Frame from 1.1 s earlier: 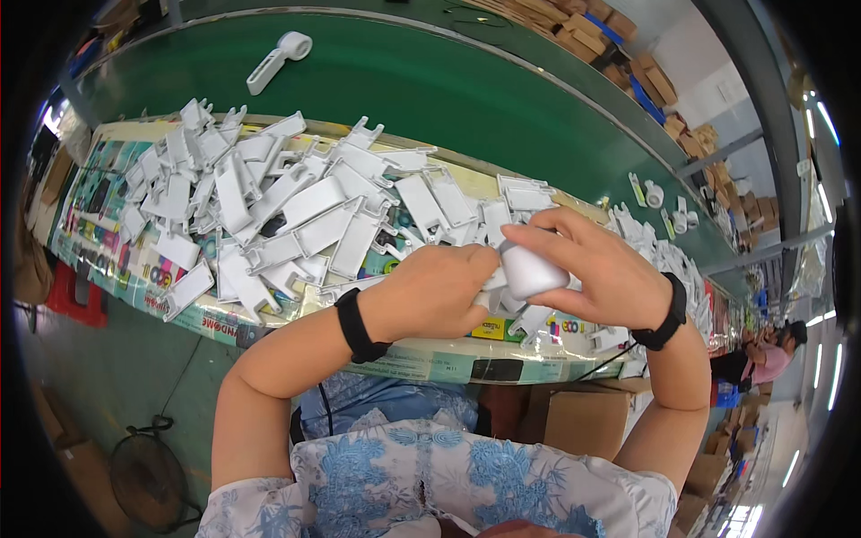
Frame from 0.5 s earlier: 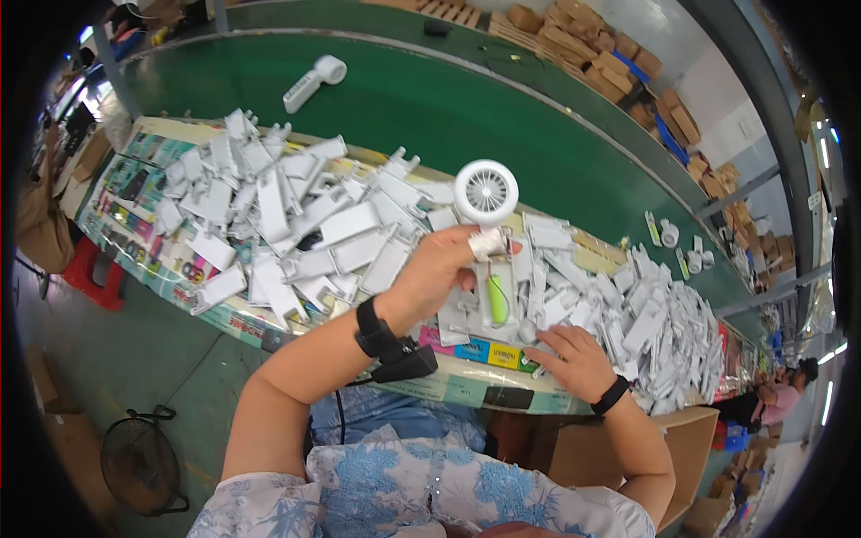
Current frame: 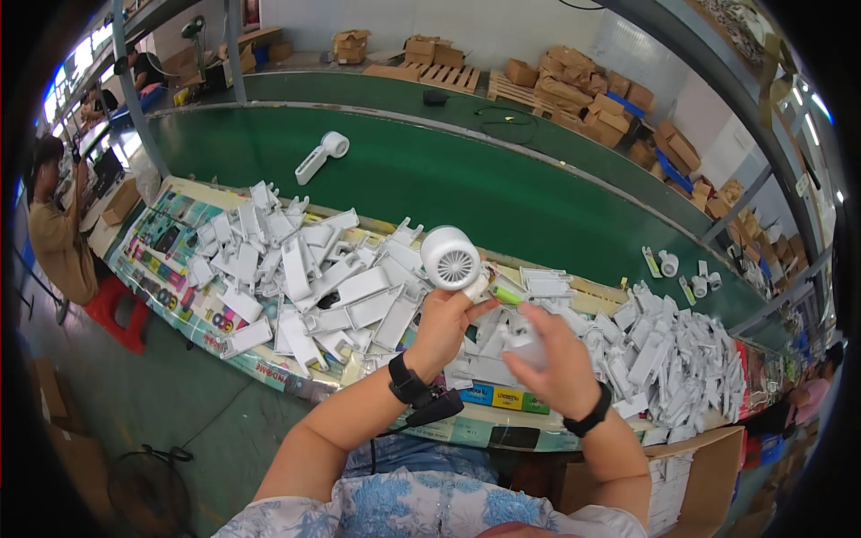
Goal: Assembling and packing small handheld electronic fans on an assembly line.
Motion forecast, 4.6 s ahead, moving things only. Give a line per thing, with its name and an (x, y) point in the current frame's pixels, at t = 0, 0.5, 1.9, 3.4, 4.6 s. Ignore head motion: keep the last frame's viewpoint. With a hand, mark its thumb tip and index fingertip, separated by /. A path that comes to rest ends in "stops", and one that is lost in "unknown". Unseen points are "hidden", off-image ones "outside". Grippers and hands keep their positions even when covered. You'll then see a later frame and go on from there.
white handheld fan: (474, 278) (468, 297) (532, 208) (365, 182) (365, 182)
white plastic handle cover: (527, 347) (492, 317) (563, 245) (355, 192) (355, 192)
white handheld fan: (659, 262) (659, 262) (659, 262) (626, 194) (530, 349)
left hand: (474, 281)/(481, 261) (474, 301)/(479, 278) (532, 210)/(539, 202) (509, 157)/(510, 178) (488, 353)/(500, 353)
right hand: (516, 356)/(531, 300) (486, 324)/(485, 267) (558, 266)/(548, 262) (632, 210)/(631, 215) (588, 322)/(569, 314)

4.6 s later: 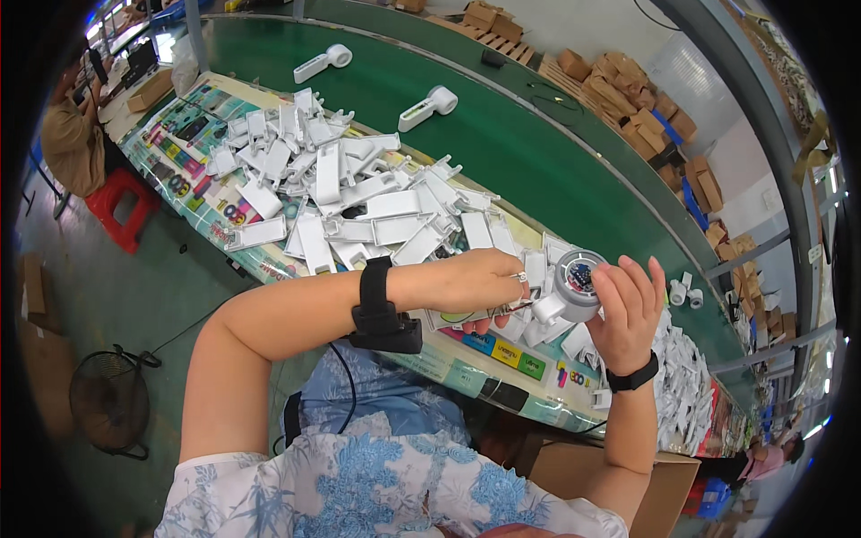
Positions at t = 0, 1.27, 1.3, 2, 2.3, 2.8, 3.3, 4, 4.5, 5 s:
white handheld fan: (549, 301) (530, 235) (531, 237) (508, 236) (512, 240) (511, 246) (509, 256) (539, 249) (505, 116) (476, 119)
white plastic handle cover: hidden (584, 334) (584, 334) (604, 323) (569, 308) (526, 277) (518, 279) (550, 302) (472, 138) hidden
white handheld fan: (675, 292) (675, 292) (675, 292) (675, 292) (675, 292) (675, 292) (675, 292) (675, 292) (654, 281) (642, 275)
left hand: (510, 294)/(517, 301) (533, 239)/(545, 243) (534, 235)/(545, 239) (504, 234)/(515, 229) (500, 237)/(512, 233) (497, 242)/(513, 236) (508, 256)/(509, 242) (532, 270)/(539, 221) (493, 118)/(490, 119) (464, 133)/(459, 121)
right hand: (605, 293)/(595, 274) (579, 334)/(602, 325) (574, 334)/(600, 321) (617, 318)/(619, 302) (577, 304)/(579, 254) (520, 288)/(543, 241) (509, 285)/(539, 235) (546, 327)/(560, 319) (638, 237)/(638, 244) (627, 287)/(641, 283)

